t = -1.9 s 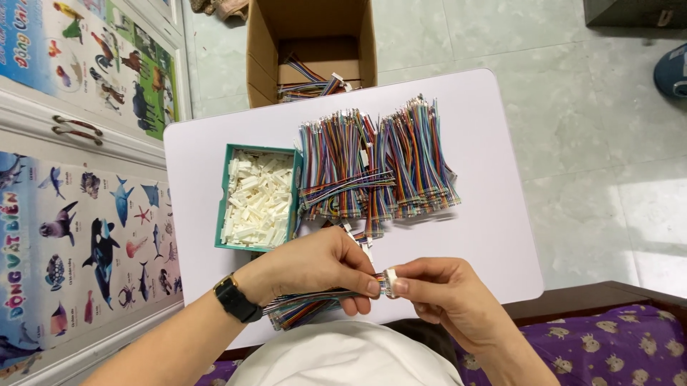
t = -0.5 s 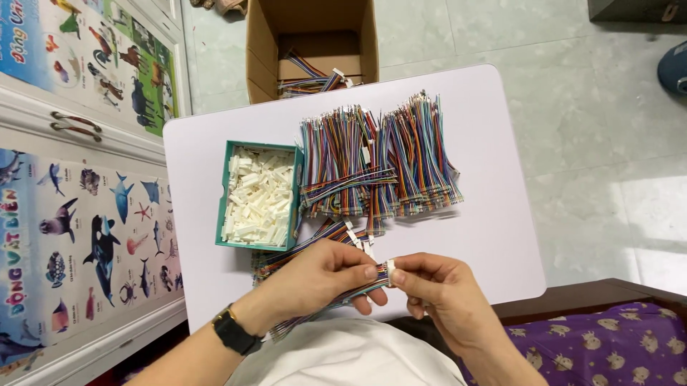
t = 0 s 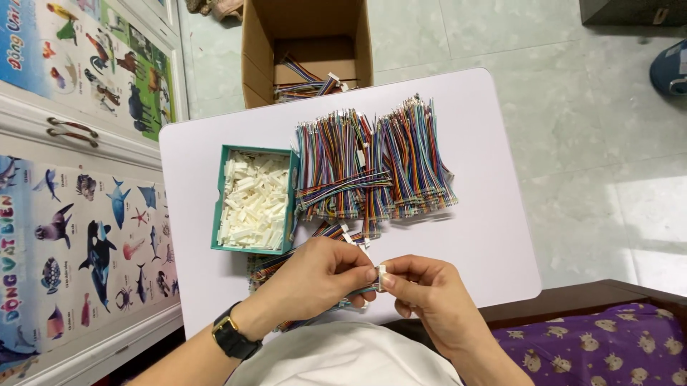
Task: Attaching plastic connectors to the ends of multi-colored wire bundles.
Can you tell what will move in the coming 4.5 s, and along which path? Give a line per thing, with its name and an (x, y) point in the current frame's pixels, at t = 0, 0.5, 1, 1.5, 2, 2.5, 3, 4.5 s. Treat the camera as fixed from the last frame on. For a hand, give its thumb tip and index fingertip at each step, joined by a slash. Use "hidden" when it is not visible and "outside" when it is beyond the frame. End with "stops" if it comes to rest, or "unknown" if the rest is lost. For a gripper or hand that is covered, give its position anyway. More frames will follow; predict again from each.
multi-colored wire bundle: (327, 308) (318, 297) (312, 285) (309, 281) (312, 275) hidden hidden hidden
white plastic connector: (381, 278) (382, 275) (376, 274) (368, 269) (367, 256) hidden hidden hidden
multi-colored wire bundle: hidden hidden hidden hidden (407, 167) (383, 192) (357, 261) (349, 301)
left hand: (372, 275)/(373, 290) (367, 278)/(365, 295) (367, 281)/(359, 301) (354, 280)/(343, 290) (353, 275)/(356, 254) (396, 239)/(406, 237) (374, 220)/(381, 228) (383, 266)/(386, 277)
right hand: (388, 283)/(382, 273) (385, 284)/(379, 275) (381, 281)/(374, 269) (372, 272)/(364, 265) (404, 198)/(417, 197) (401, 250)/(396, 251) (408, 268)/(393, 266) (404, 229)/(376, 243)

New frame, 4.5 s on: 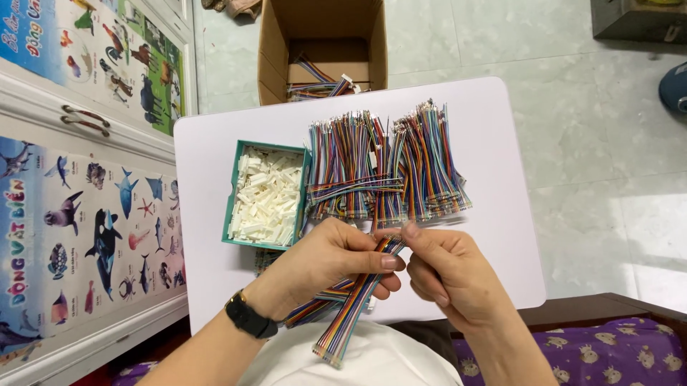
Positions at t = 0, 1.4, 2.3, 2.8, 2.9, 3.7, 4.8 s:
multi-colored wire bundle: (356, 298) (330, 302) (319, 302) stops
white plastic connector: hidden (381, 272) (391, 285) (390, 285) (388, 286) stops
left hand: (391, 265)/(393, 276) (379, 297)/(385, 302) (371, 297)/(372, 307) (372, 296)/(372, 307) (371, 296)/(372, 306) (369, 303)/(365, 309) (368, 302)/(364, 309)
right hand: (412, 230)/(383, 242) (394, 286)/(381, 272) (403, 287)/(387, 277) (401, 287)/(386, 276) (400, 287)/(385, 276) (391, 289)/(382, 278) (389, 290)/(380, 278)

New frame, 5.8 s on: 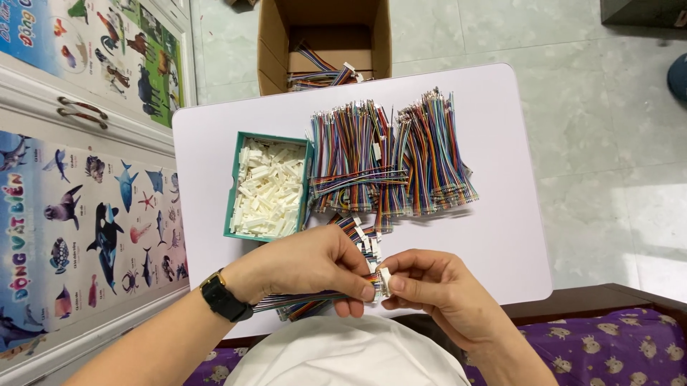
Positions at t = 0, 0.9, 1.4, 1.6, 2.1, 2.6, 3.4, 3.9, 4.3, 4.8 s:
multi-colored wire bundle: (317, 296) (319, 291) (323, 301) (320, 298) (316, 294) (312, 278) (299, 284) (283, 285) hidden hidden
white plastic connector: (386, 282) (386, 279) (383, 271) (382, 270) (376, 274) (376, 265) (362, 269) hidden hidden hidden
handful of white plastic connectors: hidden hidden hidden hidden hidden hidden hidden hidden (257, 205) (269, 191)
left hand: (368, 299)/(364, 306) (370, 290)/(364, 300) (366, 280)/(371, 293) (366, 278)/(360, 296) (366, 282)/(363, 302) (360, 274)/(352, 293) (342, 279)/(347, 294) (314, 276)/(321, 269) (267, 265)/(274, 258) (267, 221)/(261, 207)
right hand: (393, 285)/(382, 272) (392, 280)/(382, 270) (391, 275)/(383, 263) (386, 278)/(379, 266) (379, 284)/(372, 269) (380, 272)/(374, 261) (367, 276)/(361, 266) (250, 215)/(250, 189) (238, 222)/(252, 209) (264, 163)/(255, 175)

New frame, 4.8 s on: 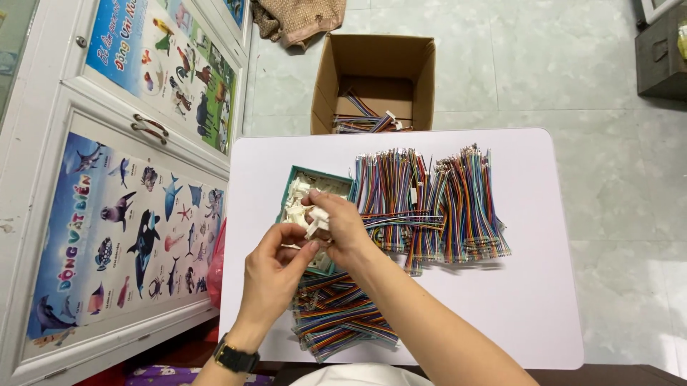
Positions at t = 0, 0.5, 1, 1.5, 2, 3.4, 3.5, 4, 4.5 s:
multi-colored wire bundle: (399, 220) (399, 220) (407, 229) (386, 252) (381, 270) (365, 319) (364, 319) (360, 336) (366, 339)
handful of white plastic connectors: (317, 220) (380, 239) (416, 299) (417, 314) (419, 331) (442, 303) (442, 306) (445, 326) (444, 349)
white plastic connector: hidden hidden hidden hidden hidden hidden hidden (425, 310) (407, 305)
white plastic connector: hidden hidden hidden hidden hidden hidden hidden (460, 303) (437, 288)
left hand: (315, 250)/(310, 235) (343, 222)/(349, 214) (389, 241)/(377, 249) (387, 301)/(400, 302) (388, 298)/(396, 294) (398, 297)/(403, 303) (395, 296)/(401, 303) (400, 320)/(408, 321) (409, 331)/(415, 334)
right hand: (316, 194)/(306, 204) (373, 218)/(362, 210) (411, 256)/(396, 266) (388, 318)/(385, 322) (383, 336)/(387, 347) (413, 281)/(399, 282) (418, 277)/(398, 280) (431, 299)/(418, 291) (418, 321)/(403, 325)

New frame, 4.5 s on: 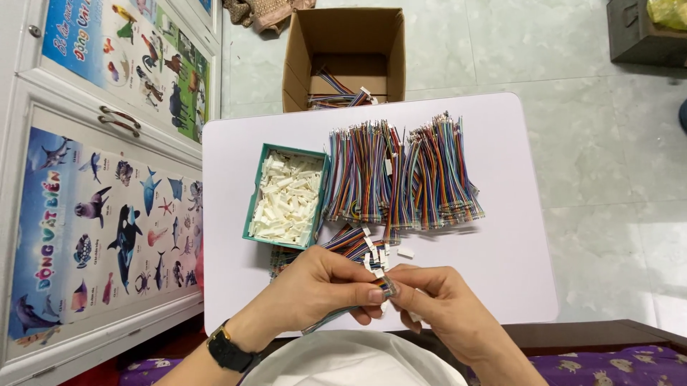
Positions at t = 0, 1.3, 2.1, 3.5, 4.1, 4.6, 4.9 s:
multi-colored wire bundle: (338, 309) (319, 315) (316, 313) (314, 296) (318, 290) hidden hidden
handful of white plastic connectors: (416, 313) (429, 311) (426, 310) (412, 304) (414, 311) (421, 292) (409, 261)
white plastic connector: (380, 274) (391, 294) (385, 298) (375, 285) (380, 281) hidden hidden
left hand: (378, 295)/(384, 299) (371, 309)/(372, 317) (368, 308)/(367, 314) (362, 291)/(350, 311) (365, 294)/(365, 290) (381, 238)/(373, 238) (387, 241)/(375, 247)
right hand: (390, 288)/(376, 294) (400, 298)/(385, 288) (393, 298)/(384, 290) (380, 292)/(376, 281) (388, 282)/(383, 275) (415, 251)/(408, 252) (410, 229)/(407, 237)

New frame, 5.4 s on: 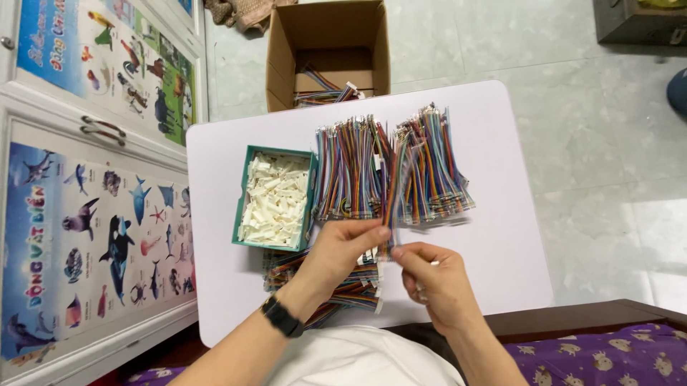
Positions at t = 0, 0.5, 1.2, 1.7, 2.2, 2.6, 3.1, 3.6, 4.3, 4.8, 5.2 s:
handful of white plastic connectors: (420, 288) (422, 291) (425, 294) (424, 311) (431, 287) (428, 288) (424, 288) (422, 283) (424, 288) (424, 279) (414, 293)
multi-colored wire bundle: (394, 198) (366, 217) (367, 226) (349, 271) (349, 309) (345, 313) (342, 306) (340, 305) (340, 296) (340, 296) (334, 312)
left hand: (386, 238)/(395, 232) (379, 230)/(383, 239) (388, 273)/(389, 276) (364, 225)/(378, 225) (383, 274)/(382, 286) (381, 280)/(387, 286) (378, 281)/(375, 294) (375, 279)/(375, 295) (375, 264)/(387, 266) (373, 267)/(384, 266) (373, 295)/(382, 299)
right hand: (398, 253)/(393, 257) (387, 276)/(392, 284) (392, 283)/(397, 294) (389, 311)/(379, 309) (399, 246)/(382, 250) (394, 249)/(378, 250) (388, 249)/(375, 251) (377, 256)/(369, 254) (405, 237)/(381, 252) (424, 250)/(395, 236) (391, 271)/(386, 272)

